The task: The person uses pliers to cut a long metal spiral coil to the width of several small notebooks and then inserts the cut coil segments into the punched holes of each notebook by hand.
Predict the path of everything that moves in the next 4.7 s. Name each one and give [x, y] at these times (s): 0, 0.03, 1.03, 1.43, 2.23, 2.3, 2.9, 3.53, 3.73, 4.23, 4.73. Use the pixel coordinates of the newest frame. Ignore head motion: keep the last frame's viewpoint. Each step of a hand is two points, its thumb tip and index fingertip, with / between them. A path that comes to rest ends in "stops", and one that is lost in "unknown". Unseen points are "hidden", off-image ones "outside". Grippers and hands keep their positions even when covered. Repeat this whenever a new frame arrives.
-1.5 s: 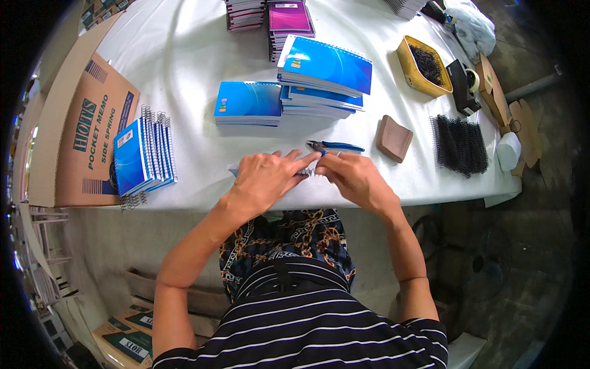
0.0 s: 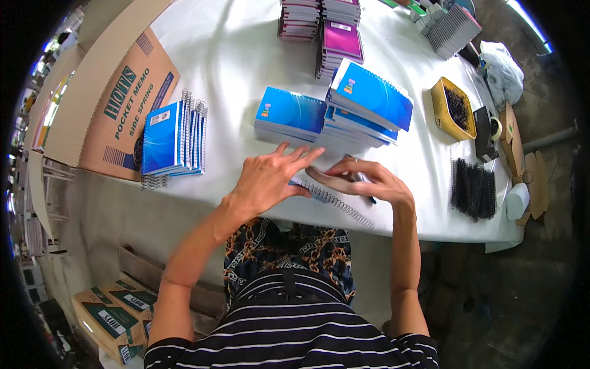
blue-handled pliers: [361, 179] [361, 179] [361, 179] [361, 179] [327, 206] [321, 205] [372, 167] [378, 173] stops
brown rubbing pad: [334, 182] [341, 179] [312, 166] [417, 168] [419, 173] stops
blue pocket notebook: [301, 185] [304, 184] [312, 185] [312, 180] [310, 161] [307, 159] [156, 131] [162, 137] stops
blue pocket notebook: [291, 111] [291, 111] [291, 111] [291, 111] [291, 111] [291, 111] [291, 111] [291, 111] [291, 111] [293, 114] [281, 162]
black metal spiral coil: [337, 203] [343, 198] [319, 183] [314, 169] [321, 161] [318, 160] [174, 122] [181, 129] stops
left hand: [304, 191]/[323, 143] [304, 190]/[321, 141] [297, 181]/[298, 137] [295, 183]/[308, 156] [309, 183]/[314, 148] [307, 182]/[313, 148] [177, 147]/[165, 115] [231, 182]/[231, 151] [254, 183]/[259, 157] [263, 166]/[265, 147] [260, 148]/[273, 135]
right hand: [350, 192]/[333, 176] [353, 190]/[333, 175] [327, 175]/[318, 164] [411, 175]/[416, 159] [323, 218]/[320, 196] [322, 218]/[318, 197] [374, 170]/[375, 157] [306, 139]/[297, 124] [304, 136]/[296, 123] [306, 123]/[300, 119] [305, 178]/[310, 154]

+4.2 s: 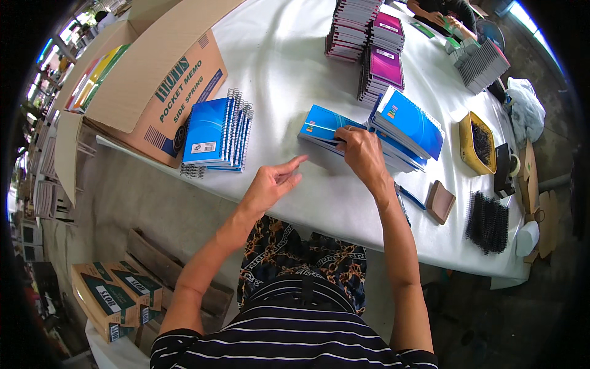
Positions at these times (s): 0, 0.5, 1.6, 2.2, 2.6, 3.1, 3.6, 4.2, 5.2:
brown rubbing pad: [440, 202] [440, 202] [440, 202] [440, 202] [440, 202] [440, 202] [440, 202] [437, 199] [379, 203]
blue pocket notebook: [334, 132] [320, 175] [349, 210] [347, 209] [350, 209] [348, 209] [344, 206] [337, 215] [337, 200]
black metal spiral coil: hidden hidden hidden [458, 183] [386, 213] [388, 217] [384, 222] [371, 232] [376, 222]
left hand: [300, 177]/[303, 159] [301, 159]/[312, 149] [347, 213]/[367, 183] [348, 213]/[368, 182] [349, 211]/[370, 185] [347, 212]/[368, 186] [345, 211]/[362, 186] [342, 223]/[357, 205] [339, 212]/[358, 161]
right hand: [344, 142]/[339, 138] [339, 193]/[347, 172] [465, 195]/[473, 198] [453, 190]/[453, 180] [373, 217]/[373, 205] [373, 214]/[380, 206] [364, 222]/[372, 209] [421, 220]/[428, 196] [392, 214]/[367, 191]

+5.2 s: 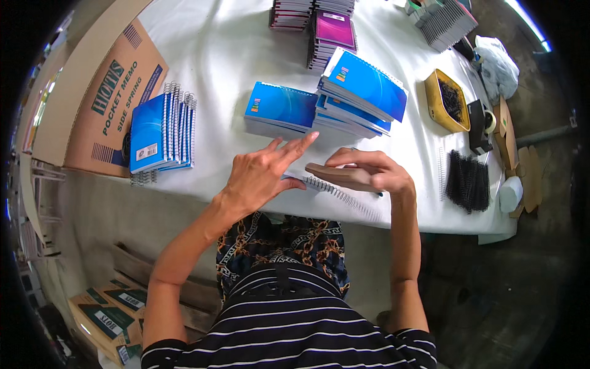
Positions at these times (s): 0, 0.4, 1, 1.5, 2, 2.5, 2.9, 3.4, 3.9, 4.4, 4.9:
blue-handled pliers: [377, 192] [377, 192] [377, 192] [377, 192] [377, 192] [365, 159] [373, 173] [316, 199] [359, 162] stops
brown rubbing pad: [341, 177] [329, 166] [313, 159] [320, 157] [414, 160] [417, 164] stops
blue pocket notebook: [295, 180] [303, 173] [303, 175] [303, 176] [299, 165] [310, 163] [304, 155] [302, 146] [192, 107] [174, 143] [158, 128]
black metal spiral coil: [342, 197] [337, 182] [317, 175] [309, 174] [315, 167] [309, 158] [310, 151] [307, 149] [200, 110] [158, 143] [138, 147]
left hand: [301, 191]/[312, 133] [301, 177]/[272, 103] [299, 173]/[273, 110] [292, 171]/[281, 117] [281, 169]/[298, 137] [291, 173]/[300, 142] [301, 171]/[301, 135] [293, 171]/[301, 131] [186, 147]/[180, 101] [116, 132]/[121, 88] [146, 130]/[139, 109]
right hand: [357, 188]/[326, 165] [349, 172]/[321, 155] [329, 161]/[308, 152] [330, 160]/[313, 148] [385, 166]/[392, 148] [355, 167]/[367, 151] [363, 188]/[372, 167] [311, 210]/[318, 185] [358, 173]/[364, 156] [198, 165]/[181, 127] [244, 135]/[234, 116]

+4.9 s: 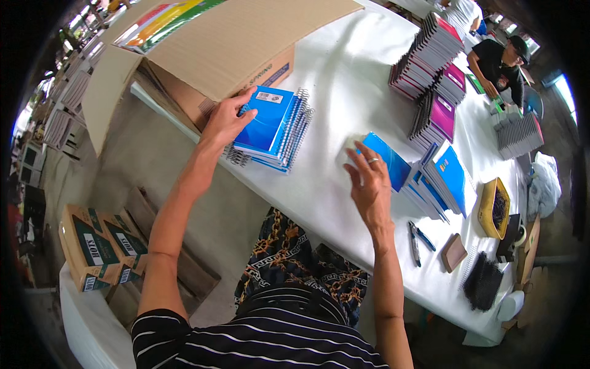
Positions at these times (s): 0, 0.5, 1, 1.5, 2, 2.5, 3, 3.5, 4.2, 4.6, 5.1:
brown rubbing pad: [453, 253] [453, 253] [453, 253] [453, 253] [453, 253] [453, 253] [453, 253] [453, 253] [455, 252] [399, 250] [414, 244]
blue pocket notebook: [387, 161] [380, 156] [379, 220] [386, 235] [390, 239] [391, 238] [389, 238] [372, 230] [370, 236] [373, 236] [378, 226]
black metal spiral coil: [468, 266] [468, 266] [468, 266] [468, 266] [473, 256] [421, 248] [419, 248] [422, 257] [398, 273] [401, 267] [404, 258]
left hand: [256, 115]/[255, 92] [301, 158]/[308, 126] [358, 219]/[378, 198] [377, 237]/[406, 203] [374, 231]/[402, 216] [381, 241]/[402, 220] [382, 240]/[403, 220] [377, 244]/[404, 223] [366, 256]/[388, 248] [359, 243]/[394, 214] [370, 234]/[398, 203]
right hand: [345, 171]/[346, 152] [375, 173]/[371, 160] [386, 236]/[406, 215] [363, 236]/[370, 227] [471, 254]/[473, 255] [400, 244]/[402, 238] [399, 248]/[403, 239] [393, 249]/[399, 238] [439, 265]/[451, 245] [404, 259]/[391, 243] [419, 252]/[401, 231]

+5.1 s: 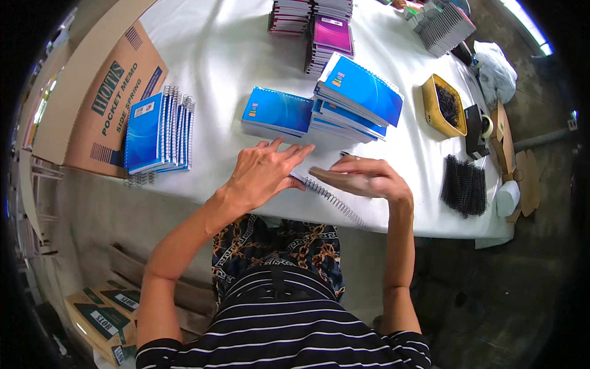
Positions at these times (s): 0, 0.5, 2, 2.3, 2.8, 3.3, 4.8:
blue-handled pliers: [348, 157] [348, 157] [354, 164] [296, 186] [309, 176] [348, 168] [349, 172]
brown rubbing pad: [343, 182] [338, 169] [406, 168] stops
blue pocket notebook: [295, 178] [301, 170] [277, 134] [277, 136] [249, 132] [141, 131] [142, 131]
blue pocket notebook: [277, 110] [277, 110] [277, 110] [277, 110] [277, 110] [277, 110] [311, 182]
black metal spiral coil: [336, 202] [338, 184] [287, 144] [289, 147] [260, 138] [159, 123] [159, 124]
left hand: [298, 188]/[312, 144] [299, 175]/[290, 108] [282, 169]/[282, 134] [284, 167]/[285, 133] [251, 157]/[255, 117] [180, 160]/[163, 116] [311, 199]/[327, 140]
right hand: [354, 188]/[328, 172] [344, 171]/[320, 159] [344, 182]/[350, 158] [295, 199]/[298, 177] [312, 182]/[305, 171] [324, 162]/[323, 146] [299, 189]/[306, 177]

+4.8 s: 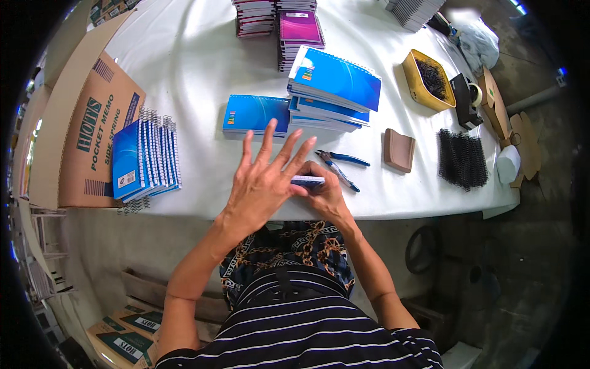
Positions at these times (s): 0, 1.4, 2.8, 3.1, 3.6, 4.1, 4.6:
brown rubbing pad: [398, 150] [398, 150] [398, 150] [398, 150] [398, 150] [398, 150] [329, 191]
blue pocket notebook: [302, 181] [301, 187] [304, 175] [303, 175] [301, 176] [295, 199] [286, 186]
black metal spiral coil: hidden hidden [343, 166] [339, 168] [349, 175] [330, 208] [335, 208]
left hand: [304, 198]/[309, 136] [296, 197]/[305, 159] [304, 179]/[322, 148] [305, 180]/[319, 149] [304, 181]/[320, 148] [303, 208]/[325, 185] [285, 197]/[294, 157]
right hand: [292, 189]/[297, 177] [425, 145]/[453, 145] [340, 172]/[334, 159] [339, 172]/[331, 165] [327, 175]/[331, 163] [406, 177]/[403, 149] [357, 195]/[329, 183]

